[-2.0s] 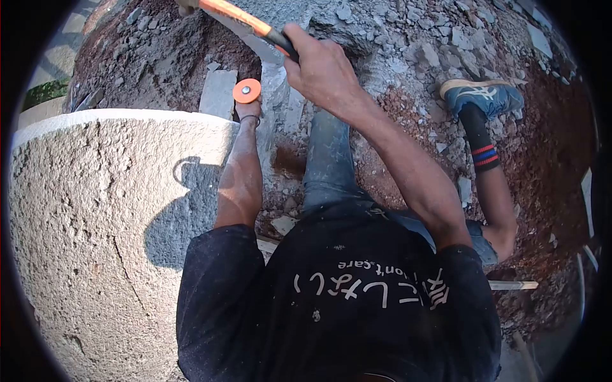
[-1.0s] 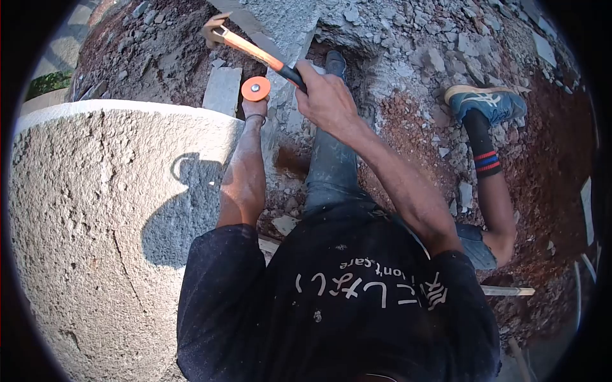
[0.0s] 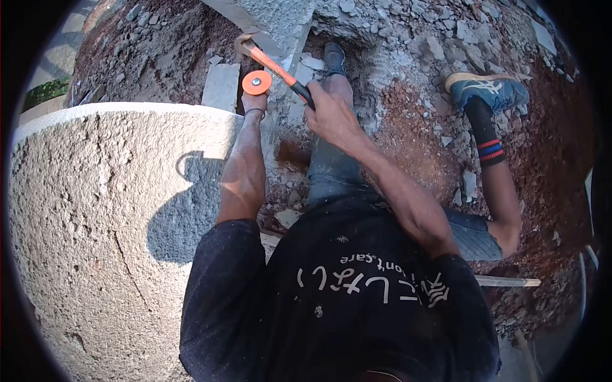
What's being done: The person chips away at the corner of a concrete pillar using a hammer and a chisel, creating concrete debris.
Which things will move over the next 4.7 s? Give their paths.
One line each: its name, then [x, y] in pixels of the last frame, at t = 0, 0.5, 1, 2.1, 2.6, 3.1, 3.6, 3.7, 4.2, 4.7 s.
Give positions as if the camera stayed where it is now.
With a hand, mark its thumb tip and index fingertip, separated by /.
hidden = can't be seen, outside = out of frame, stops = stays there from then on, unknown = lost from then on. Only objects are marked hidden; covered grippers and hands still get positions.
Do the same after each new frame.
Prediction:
claw hammer with orange and black handle: [277, 70] [270, 94] [284, 92] [296, 65] [492, 7] hidden hidden hidden [374, 7] [280, 77]
right hand: [310, 107]/[312, 94] [307, 111]/[306, 100] [317, 122]/[316, 108] [313, 106]/[316, 96] outside unknown

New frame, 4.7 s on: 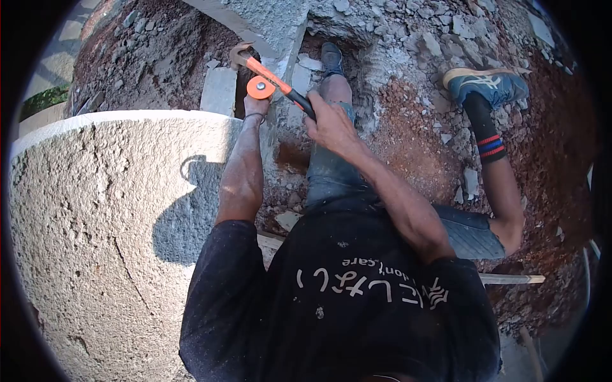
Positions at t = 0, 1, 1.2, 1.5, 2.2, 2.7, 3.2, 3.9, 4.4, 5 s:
claw hammer with orange and black handle: [274, 79] [382, 63] [367, 54] [330, 35] outside outside [335, 51] [391, 72] [383, 82] [318, 103]
chisel with round orange hand guard: [260, 87] [250, 77] [249, 77] [243, 80] [246, 77] [252, 77] [239, 78] [307, 112] [307, 89] [303, 83]
left hand: [271, 94]/[263, 87] [268, 82]/[254, 75] [267, 82]/[252, 77] [263, 82]/[248, 80] [264, 80]/[249, 76] [265, 80]/[253, 76] [256, 83]/[244, 80] [304, 114]/[302, 105] [302, 93]/[299, 86] [301, 92]/[298, 87]
right hand: [311, 116]/[313, 105] [374, 114]/[381, 118] [362, 109]/[374, 113] [340, 86]/[353, 88] [264, 43]/[278, 46] [310, 38]/[321, 49] [349, 89]/[352, 86] [375, 103]/[376, 118] [362, 100]/[352, 109] [317, 130]/[322, 137]

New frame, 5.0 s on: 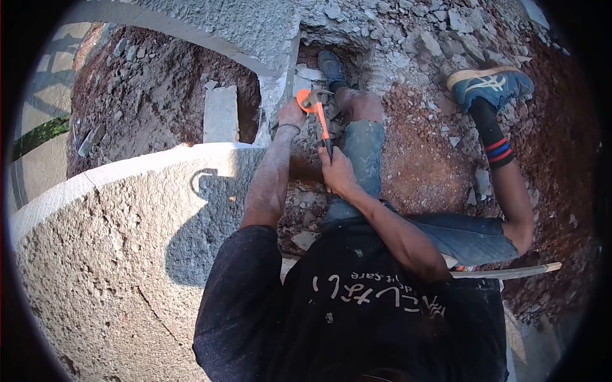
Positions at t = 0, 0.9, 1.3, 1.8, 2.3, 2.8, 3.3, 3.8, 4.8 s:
claw hammer with orange and black handle: [322, 122] [332, 122] [338, 113] [327, 118] [333, 119] [328, 118] [327, 113] [333, 114] [437, 80]
chisel with round orange hand guard: [304, 99] [303, 99] [303, 100] [303, 101] [302, 102] [302, 100] [301, 99] [300, 99] [268, 115]
left hand: [304, 109]/[300, 105] [303, 106]/[299, 101] [302, 107]/[297, 101] [303, 109]/[298, 103] [303, 111]/[299, 106] [304, 106]/[301, 99] [302, 103]/[298, 96] [300, 102]/[296, 96] [277, 112]/[268, 107]
right hand: [325, 151]/[331, 157] [329, 144]/[334, 156] [334, 138]/[340, 146] [324, 142]/[334, 147] [335, 144]/[344, 149] [328, 136]/[340, 142] [329, 134]/[336, 147] [330, 131]/[336, 145] [430, 101]/[425, 121]

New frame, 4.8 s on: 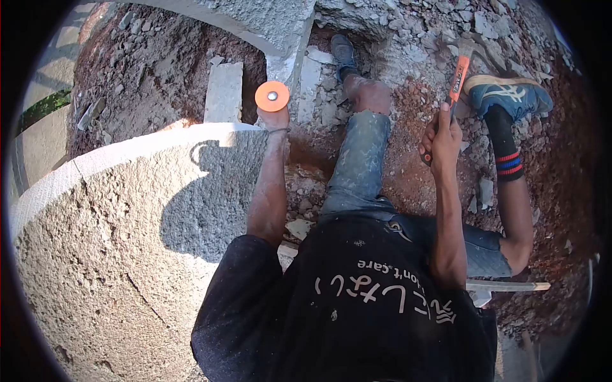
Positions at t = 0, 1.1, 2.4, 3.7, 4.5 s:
claw hammer with orange and black handle: [457, 84] [416, 94] [363, 88] [323, 60] outside
chisel with round orange hand guard: [272, 96] [233, 89] [237, 87] stops
left hand: [282, 94]/[272, 89] [247, 92]/[231, 91] [252, 88]/[240, 88] [253, 83]/[238, 83] [255, 84]/[243, 83]
right hand: [447, 105]/[438, 125] [413, 125]/[408, 143] [381, 126]/[387, 145] [352, 102]/[363, 115] [174, 27]/[193, 25]

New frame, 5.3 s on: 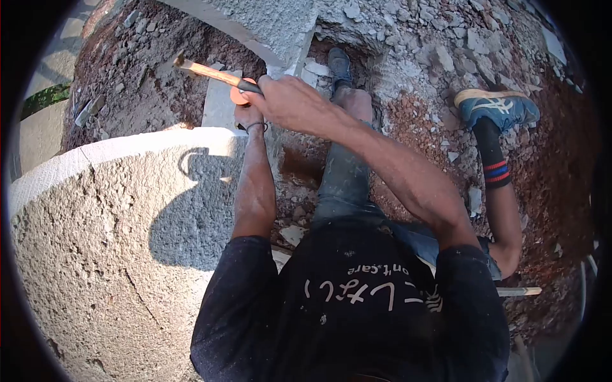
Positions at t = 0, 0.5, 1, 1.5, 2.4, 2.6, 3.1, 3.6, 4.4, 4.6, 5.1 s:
claw hammer with orange and black handle: [222, 76] [254, 75] [252, 76] [264, 75] [216, 10] [248, 90] [261, 96] [259, 99] [326, 44] [340, 58] [357, 77]
chisel with round orange hand guard: [240, 96] [249, 95] [251, 93] [246, 92] [246, 93] [246, 94] [245, 95] [247, 98] [229, 79] [230, 93] [223, 102]
left hand: [255, 94]/[250, 95] [264, 107]/[253, 103] [265, 100]/[256, 96] [260, 100]/[252, 97] [258, 93]/[251, 92] [260, 97]/[252, 95] [258, 91]/[251, 90] [259, 98]/[251, 99] [238, 84]/[227, 79] [243, 93]/[232, 91] [233, 95]/[226, 99]
right hand: [248, 101]/[270, 100] [277, 103]/[296, 105] [277, 104]/[299, 105] [287, 104]/[306, 106] [182, 50]/[209, 31] [270, 114]/[289, 115] [272, 104]/[291, 105] [270, 110]/[285, 105] [341, 90]/[350, 103] [359, 106]/[361, 115] [369, 121]/[371, 128]

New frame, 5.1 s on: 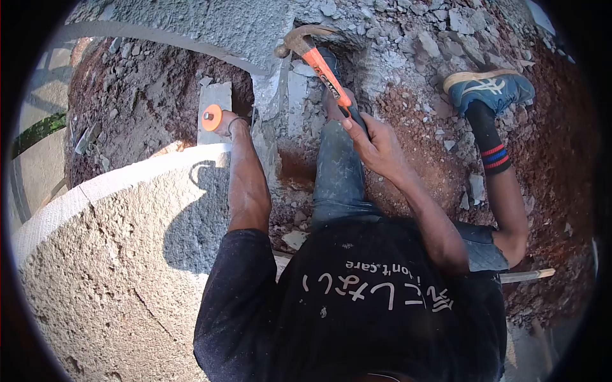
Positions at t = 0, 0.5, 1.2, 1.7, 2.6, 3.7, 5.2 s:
claw hammer with orange and black handle: [330, 80] [339, 88] [337, 92] [334, 100] [153, 73] [100, 116] [232, 105]
chisel with round orange hand guard: [212, 117] [217, 108] [210, 102] [215, 116] [222, 116] [225, 112] [225, 111]
left hand: [221, 110]/[214, 114] [232, 100]/[221, 100] [218, 97]/[208, 102] [229, 108]/[223, 109] [230, 110]/[230, 112] [234, 110]/[226, 110] [233, 102]/[227, 102]
right hand: [346, 124]/[352, 130] [354, 129]/[357, 136] [354, 132]/[364, 146] [351, 138]/[362, 148] [202, 107]/[223, 92] [132, 129]/[156, 118] [243, 113]/[260, 104]

